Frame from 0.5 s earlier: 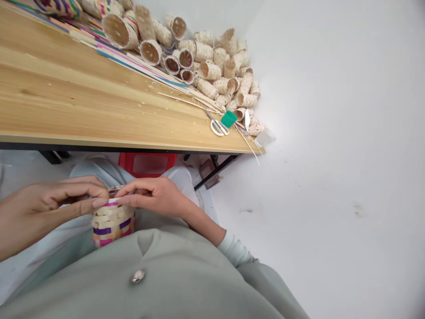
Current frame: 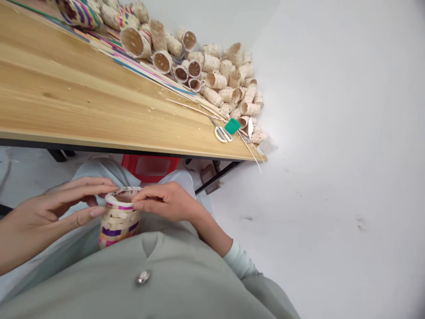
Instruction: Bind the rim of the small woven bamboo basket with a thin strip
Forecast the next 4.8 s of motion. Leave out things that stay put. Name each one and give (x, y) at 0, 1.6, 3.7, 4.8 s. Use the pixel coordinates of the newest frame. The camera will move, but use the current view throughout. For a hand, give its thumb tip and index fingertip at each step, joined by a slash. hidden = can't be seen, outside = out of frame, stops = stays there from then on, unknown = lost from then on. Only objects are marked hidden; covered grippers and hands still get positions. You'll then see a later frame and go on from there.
small woven bamboo basket with purple and pink bands: (120, 218) (115, 208) (112, 213) (102, 221)
left hand: (100, 208)/(112, 196) (129, 214)/(124, 188) (95, 193)/(101, 186) (92, 192)/(89, 200)
right hand: (129, 208)/(129, 212) (122, 212)/(132, 213) (120, 192)/(124, 200) (108, 197)/(108, 201)

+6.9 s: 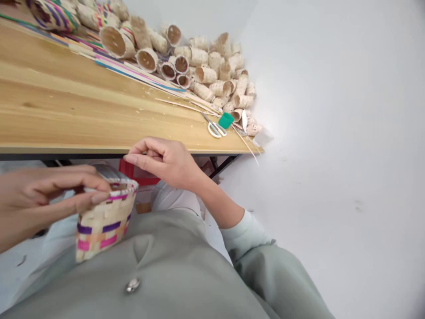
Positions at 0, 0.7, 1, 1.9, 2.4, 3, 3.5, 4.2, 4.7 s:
small woven bamboo basket with purple and pink bands: hidden hidden (114, 235) (114, 237) (111, 229) (51, 181) (99, 217) (102, 219) (100, 227)
thin binding strip: hidden hidden hidden (144, 214) hidden hidden hidden (125, 204) (123, 210)
right hand: (123, 162)/(130, 166) (137, 195)/(133, 202) (135, 197)/(126, 203) (130, 203)/(128, 212) (118, 196)/(109, 194) (160, 219)/(158, 218) (219, 194)/(214, 196) (117, 192)/(109, 194) (117, 192)/(106, 207)

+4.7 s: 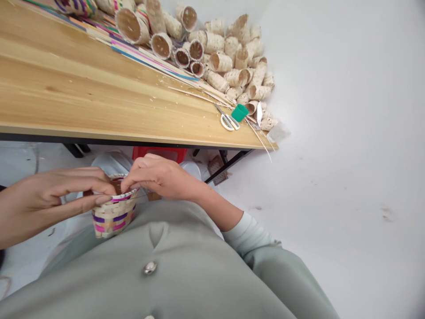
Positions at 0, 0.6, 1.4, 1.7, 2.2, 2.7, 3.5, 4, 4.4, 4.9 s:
small woven bamboo basket with purple and pink bands: (115, 211) (119, 213) (105, 175) (57, 170) (124, 206) (128, 210) stops
thin binding strip: (135, 197) hidden hidden hidden (155, 179) (144, 199) (151, 202) stops
left hand: (106, 198)/(110, 202) (115, 196)/(116, 205) (95, 169)/(100, 170) (54, 167)/(63, 169) (110, 190)/(107, 190) (112, 195)/(110, 199) (111, 199)/(112, 202) (113, 199)/(113, 201) (112, 201)/(114, 203) (115, 200)/(118, 203)
right hand: (130, 179)/(120, 192) (130, 186)/(122, 198) (104, 214)/(101, 217) (217, 196)/(218, 201) (176, 175)/(171, 176) (139, 176)/(127, 186) (131, 178)/(129, 192) (136, 181)/(132, 193) (135, 180)/(131, 194) (133, 183)/(130, 197)

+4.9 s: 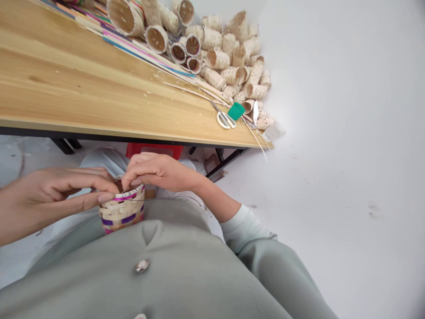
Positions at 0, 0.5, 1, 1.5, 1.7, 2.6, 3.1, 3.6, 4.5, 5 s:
small woven bamboo basket with purple and pink bands: (122, 208) (122, 208) (120, 206) (57, 165) (49, 176) (116, 206) (116, 208) (121, 208) (118, 207) (62, 164)
thin binding strip: (147, 198) (150, 198) hidden hidden hidden (129, 192) (130, 195) (135, 199) hidden hidden
left hand: (107, 197)/(110, 200) (108, 195)/(110, 196) (110, 179)/(106, 183) outside/(18, 151) (20, 163)/(35, 164) (100, 191)/(95, 193) (101, 194)/(101, 196) (107, 195)/(106, 199) (112, 185)/(101, 187) (4, 152)/(16, 150)
right hand: (126, 180)/(122, 194) (130, 179)/(121, 186) (115, 175)/(107, 181) (191, 204)/(191, 209) (230, 191)/(231, 196) (122, 170)/(113, 178) (126, 174)/(116, 185) (121, 177)/(119, 192) (109, 177)/(106, 181) (203, 209)/(202, 217)

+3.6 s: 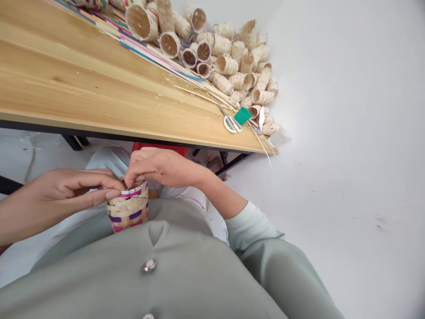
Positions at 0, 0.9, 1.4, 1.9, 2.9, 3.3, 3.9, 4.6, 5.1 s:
small woven bamboo basket with purple and pink bands: (128, 206) (126, 205) (76, 161) (116, 199) (126, 202) (126, 202) (129, 202) (84, 176) (43, 151)
thin binding strip: (142, 198) hidden hidden hidden (138, 189) (139, 189) (141, 192) hidden hidden
left hand: (116, 193)/(114, 196) (122, 183)/(110, 185) (26, 147)/(35, 145) (96, 180)/(98, 183) unknown
right hand: (131, 175)/(128, 190) (119, 175)/(115, 178) (206, 212)/(205, 219) (213, 183)/(207, 184) (127, 171)/(124, 178) (129, 172)/(127, 182) (133, 172)/(125, 181) unknown

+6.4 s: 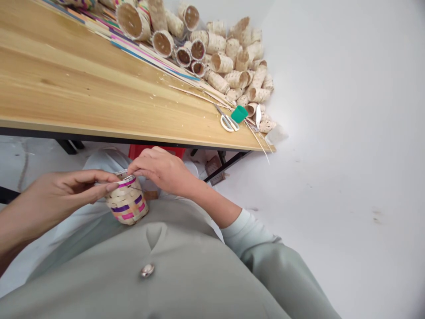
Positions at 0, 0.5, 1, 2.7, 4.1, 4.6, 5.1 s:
small woven bamboo basket with purple and pink bands: (127, 199) (127, 201) (130, 202) (78, 160) (114, 205) (116, 206) (119, 203)
left hand: (119, 185)/(115, 186) (119, 187)/(115, 186) (123, 188)/(119, 189) (77, 162)/(78, 162) (93, 186)/(92, 184) (98, 191)/(94, 187) (93, 183)/(96, 183)
right hand: (129, 172)/(127, 176) (129, 171)/(128, 178) (128, 174)/(127, 182) (103, 230)/(111, 228) (109, 184)/(106, 184) (109, 189)/(113, 189) (119, 181)/(122, 185)

